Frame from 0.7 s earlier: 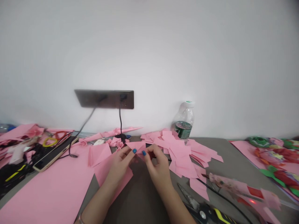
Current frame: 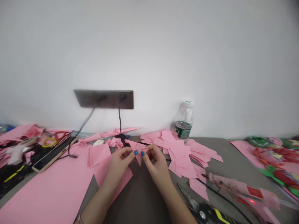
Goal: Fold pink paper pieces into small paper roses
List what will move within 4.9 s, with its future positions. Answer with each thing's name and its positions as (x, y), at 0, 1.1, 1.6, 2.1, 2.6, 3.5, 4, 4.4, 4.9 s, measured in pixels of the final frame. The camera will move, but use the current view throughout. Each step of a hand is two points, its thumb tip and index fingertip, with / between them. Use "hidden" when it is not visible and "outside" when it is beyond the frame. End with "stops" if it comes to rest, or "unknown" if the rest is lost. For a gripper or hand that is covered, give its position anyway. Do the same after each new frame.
small folded pink paper: (139, 151) (139, 156) (138, 156) (135, 155) (134, 155) (135, 151) (144, 148) (143, 149) (132, 153)
left hand: (139, 151)/(136, 156) (144, 156)/(135, 161) (143, 155)/(137, 160) (139, 152)/(138, 155) (138, 151)/(138, 154) (137, 152)/(131, 160) (138, 160)/(146, 145) (136, 149)/(134, 140) (133, 146)/(130, 142)
right hand: (143, 152)/(145, 154) (145, 149)/(149, 158) (145, 150)/(147, 159) (146, 149)/(145, 159) (139, 154)/(143, 162) (144, 151)/(147, 158) (139, 155)/(146, 151) (146, 149)/(148, 151) (140, 160)/(133, 159)

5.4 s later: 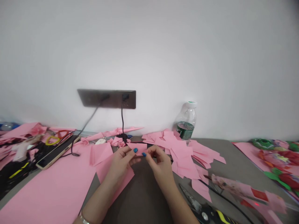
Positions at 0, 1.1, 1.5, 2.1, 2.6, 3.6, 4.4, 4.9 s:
left hand: (140, 149)/(138, 152) (145, 155)/(141, 155) (145, 153)/(141, 152) (142, 152)/(138, 155) (142, 152)/(141, 152) (146, 155)/(138, 166) (136, 147)/(139, 151) (141, 150)/(146, 153)
right hand: (145, 152)/(146, 156) (148, 147)/(149, 148) (148, 148)/(149, 154) (149, 147)/(146, 154) (145, 150)/(146, 157) (144, 151)/(147, 163) (140, 153)/(142, 164) (151, 148)/(149, 143)

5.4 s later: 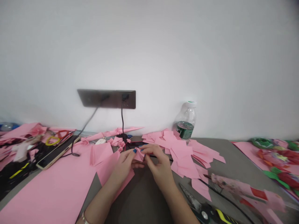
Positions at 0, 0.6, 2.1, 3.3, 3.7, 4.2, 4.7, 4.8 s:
small folded pink paper: (139, 155) (137, 155) (136, 158) (141, 156) (139, 162) (135, 155) stops
left hand: (139, 150)/(140, 156) (138, 148)/(139, 154) (137, 148)/(135, 154) (144, 154)/(137, 162) (139, 153)/(140, 156) (135, 148)/(136, 154) (136, 146)/(143, 147) (139, 147)/(146, 147)
right hand: (147, 154)/(142, 155) (145, 156)/(139, 160) (140, 155)/(141, 163) (144, 151)/(148, 160) (140, 155)/(144, 162) (142, 157)/(136, 149) (142, 156)/(137, 151) (143, 154)/(139, 151)

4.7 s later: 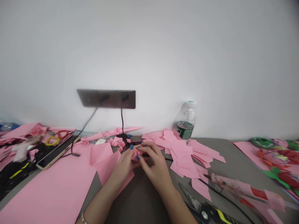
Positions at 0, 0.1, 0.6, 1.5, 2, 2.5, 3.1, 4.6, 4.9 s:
left hand: (136, 146)/(143, 147) (139, 147)/(146, 146) (140, 148)/(144, 143) (141, 149)/(146, 143) (138, 148)/(142, 143) (138, 148)/(142, 143) (145, 155)/(145, 144) (144, 153)/(146, 153) (143, 152)/(145, 145)
right hand: (142, 155)/(137, 151) (143, 154)/(138, 151) (145, 152)/(139, 148) (145, 152)/(141, 153) (145, 152)/(141, 151) (143, 153)/(142, 153) (146, 151)/(144, 151) (144, 154)/(142, 153) (150, 153)/(146, 151)

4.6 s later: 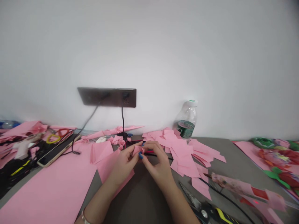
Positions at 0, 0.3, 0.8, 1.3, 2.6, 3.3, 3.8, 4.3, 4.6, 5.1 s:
small folded pink paper: (138, 151) (140, 151) (140, 151) (137, 149) (137, 155) (139, 156) (142, 156) (138, 149) (138, 148) (134, 152)
left hand: (144, 151)/(146, 152) (143, 151)/(145, 144) (145, 151)/(147, 153) (139, 147)/(142, 146) (141, 151)/(140, 155) (144, 152)/(142, 154) (142, 150)/(139, 155) (138, 146)/(135, 153) (137, 146)/(134, 151) (134, 145)/(132, 147)
right hand: (145, 153)/(142, 151) (150, 152)/(147, 150) (149, 152)/(145, 155) (148, 152)/(140, 151) (143, 151)/(142, 156) (144, 150)/(145, 156) (146, 149)/(145, 151) (142, 154)/(141, 149) (144, 152)/(143, 150) (142, 157)/(139, 157)

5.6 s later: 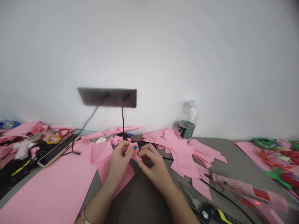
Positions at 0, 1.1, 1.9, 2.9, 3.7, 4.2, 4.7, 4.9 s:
small folded pink paper: (133, 152) (139, 149) (143, 149) (143, 151) (139, 149) (139, 147) stops
left hand: (136, 146)/(134, 148) (144, 153)/(143, 148) (140, 150)/(139, 155) (140, 150)/(138, 147) (140, 148)/(138, 150) (140, 147)/(139, 153) (141, 147)/(141, 150) (141, 148)/(141, 151)
right hand: (138, 160)/(138, 161) (146, 149)/(148, 153) (144, 150)/(146, 153) (146, 148)/(147, 156) (141, 152)/(144, 157) (141, 152)/(144, 155) (143, 149)/(147, 155) (144, 150)/(147, 155)

